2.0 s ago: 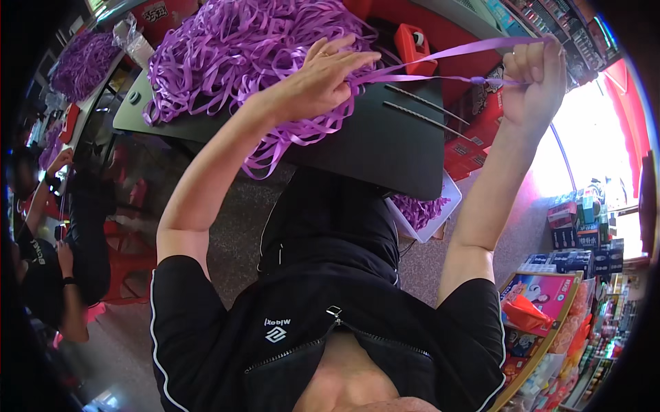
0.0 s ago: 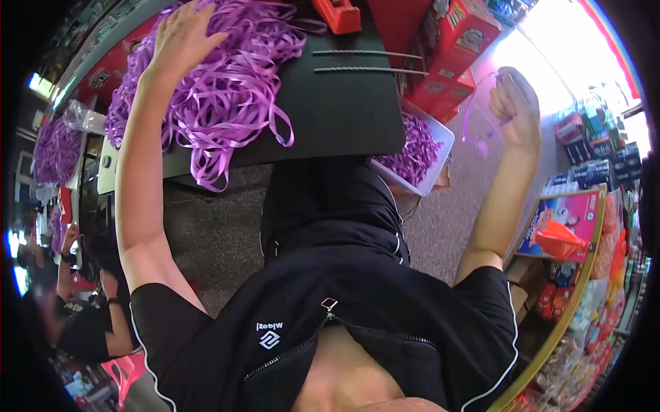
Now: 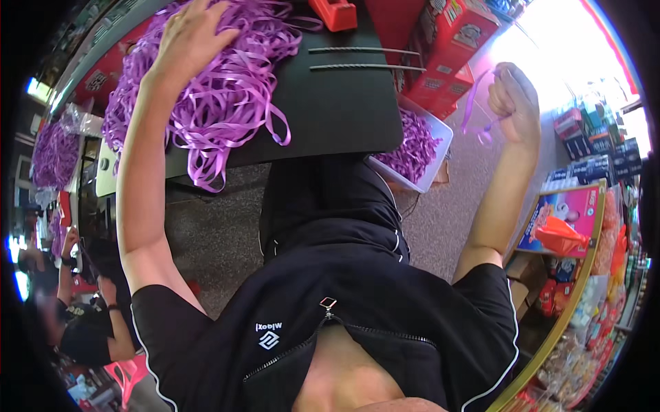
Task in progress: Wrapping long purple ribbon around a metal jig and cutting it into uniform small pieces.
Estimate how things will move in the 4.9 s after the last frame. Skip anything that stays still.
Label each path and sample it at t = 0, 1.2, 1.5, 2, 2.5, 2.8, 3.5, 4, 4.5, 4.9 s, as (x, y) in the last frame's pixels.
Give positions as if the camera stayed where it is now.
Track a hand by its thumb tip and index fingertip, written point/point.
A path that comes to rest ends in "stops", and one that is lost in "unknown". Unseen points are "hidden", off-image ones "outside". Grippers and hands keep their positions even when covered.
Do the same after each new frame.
purple ribbon strand: (473, 103) (445, 54) (417, 67) (410, 57) (405, 61) (396, 64) (391, 76) (384, 88) (399, 104) (401, 92)
left hand: (227, 28)/(218, 3) (439, 23)/(439, 22) (380, 25)/(391, 22) (407, 31)/(408, 29) (396, 36)/(398, 34) (399, 46)/(400, 43) (393, 51)/(388, 52) (394, 51)/(388, 51) (406, 52)/(400, 50) (401, 51)/(395, 50)
right hand: (505, 71)/(494, 66) (457, 89)/(446, 84) (425, 73)/(416, 71) (416, 61)/(407, 63) (416, 60)/(408, 62) (405, 66)/(397, 68) (392, 63)/(388, 60) (379, 118)/(379, 117) (397, 155)/(395, 152) (409, 125)/(408, 119)

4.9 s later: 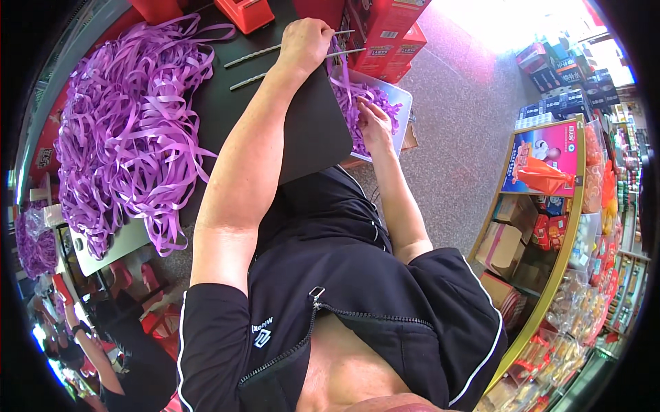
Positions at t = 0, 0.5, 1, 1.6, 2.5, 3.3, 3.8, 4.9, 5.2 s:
purple ribbon strand: (344, 74) (343, 79) (338, 73) (335, 88) (377, 108) (330, 12) (330, 38) (363, 57) (360, 76)
left hand: (333, 31)/(326, 31) (333, 31)/(327, 30) (331, 29)/(325, 29) (328, 30)/(318, 29) (331, 29)/(323, 34) (324, 41)/(329, 43) (317, 44)/(327, 40) (326, 38)/(336, 33) (324, 41)/(333, 38)
right hand: (362, 105)/(359, 98) (352, 121)/(354, 117) (346, 123)/(346, 121) (341, 142)/(339, 135) (418, 202)/(408, 184) outside (312, 9)/(306, 13) (414, 61)/(400, 71) (388, 106)/(383, 115)

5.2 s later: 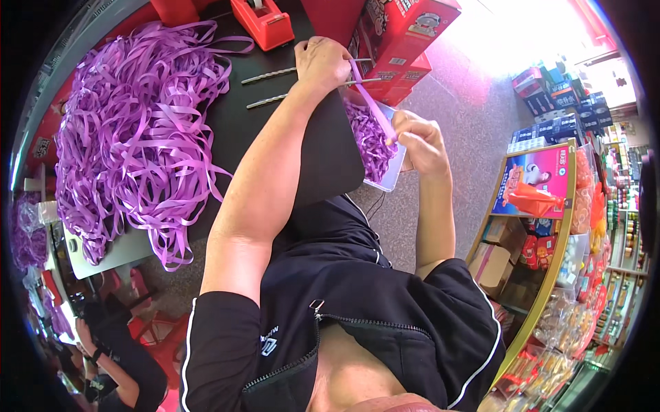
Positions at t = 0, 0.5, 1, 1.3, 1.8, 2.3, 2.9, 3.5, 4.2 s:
purple ribbon strand: (372, 104) (362, 108) (363, 86) (363, 100) (362, 78) (366, 86) (365, 62) (349, 70) (354, 77)
right hand: (400, 137)/(393, 145) (378, 158)/(371, 157) (389, 109)/(381, 108) (379, 139)/(374, 136) (414, 73)/(405, 70) (417, 102)/(403, 101) (406, 29)/(385, 25) (343, 45)/(332, 48) (372, 84)/(357, 89)

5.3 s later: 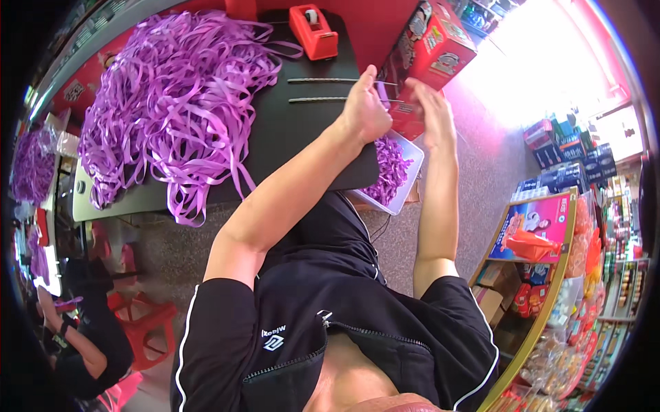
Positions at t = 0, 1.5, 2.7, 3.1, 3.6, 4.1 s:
piece of clear tape: hidden (329, 34) (329, 33) (344, 42) hidden hidden
left hand: (371, 65)/(381, 74) (368, 62)/(393, 62) (360, 58)/(395, 63) (357, 63)/(390, 68) (383, 77)/(395, 79) (386, 83)/(392, 81)
right hand: (418, 86)/(409, 83) (335, 37)/(338, 46) (334, 35)/(338, 42) (350, 38)/(346, 49) (405, 76)/(392, 77) (398, 90)/(389, 82)

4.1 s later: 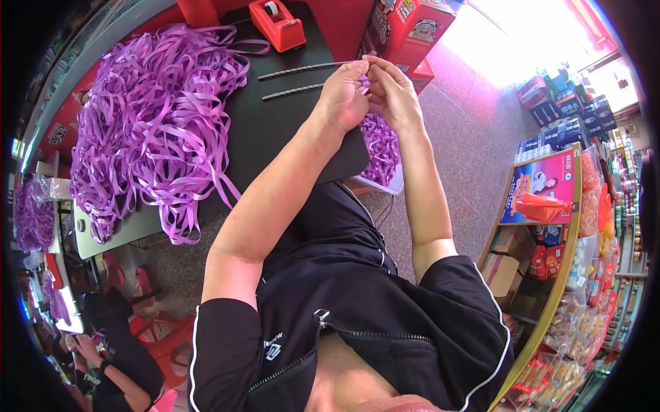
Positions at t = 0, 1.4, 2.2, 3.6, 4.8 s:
left hand: (362, 62)/(369, 60) (335, 51)/(352, 58) (335, 49)/(355, 57) (331, 52)/(349, 60) (330, 52)/(366, 73)
right hand: (377, 68)/(366, 61) (358, 67)/(357, 71) (358, 68)/(368, 75) (359, 80)/(347, 78) (374, 69)/(373, 76)

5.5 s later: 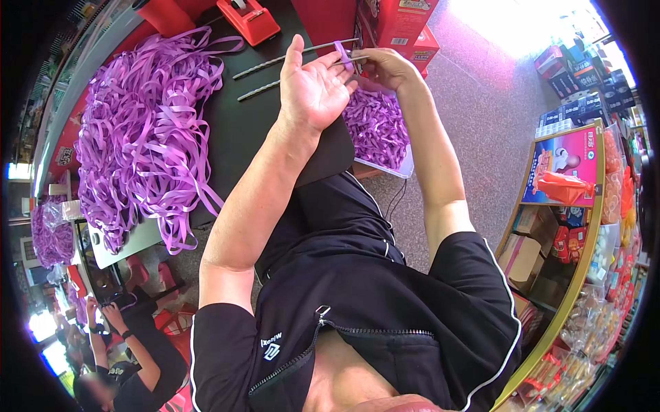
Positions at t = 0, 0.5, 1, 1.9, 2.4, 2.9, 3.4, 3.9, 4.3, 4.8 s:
purple ribbon strand: (344, 57) (344, 56) (345, 56) (348, 54) (351, 57) (348, 55) (349, 56) (352, 50) (356, 51) (358, 49)
right hand: (355, 51)/(353, 55) (340, 57)/(331, 57) (366, 43)/(364, 51) (354, 43)/(356, 50) (354, 36)/(352, 46) (335, 38)/(332, 37) (351, 46)/(350, 56) (353, 41)/(351, 49) (346, 34)/(342, 36) (354, 33)/(352, 40)

